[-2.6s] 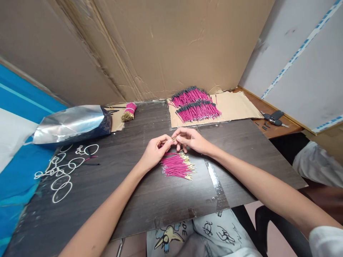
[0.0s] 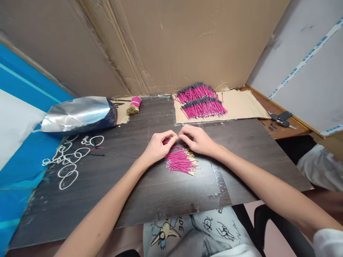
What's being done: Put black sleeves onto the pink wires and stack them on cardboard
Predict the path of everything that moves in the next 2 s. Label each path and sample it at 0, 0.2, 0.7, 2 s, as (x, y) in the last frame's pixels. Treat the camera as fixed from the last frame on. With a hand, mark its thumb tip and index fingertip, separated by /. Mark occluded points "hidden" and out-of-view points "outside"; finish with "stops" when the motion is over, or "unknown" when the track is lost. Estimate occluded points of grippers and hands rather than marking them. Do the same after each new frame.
small bunch of pink wires: (169, 141) (169, 141) (169, 139) (177, 127)
left hand: (178, 139)/(178, 143) (179, 139)/(178, 143) (178, 137)/(178, 142) (128, 124)/(133, 118)
right hand: (181, 137)/(182, 141) (181, 136)/(182, 141) (181, 135)/(183, 140) (187, 126)/(188, 131)

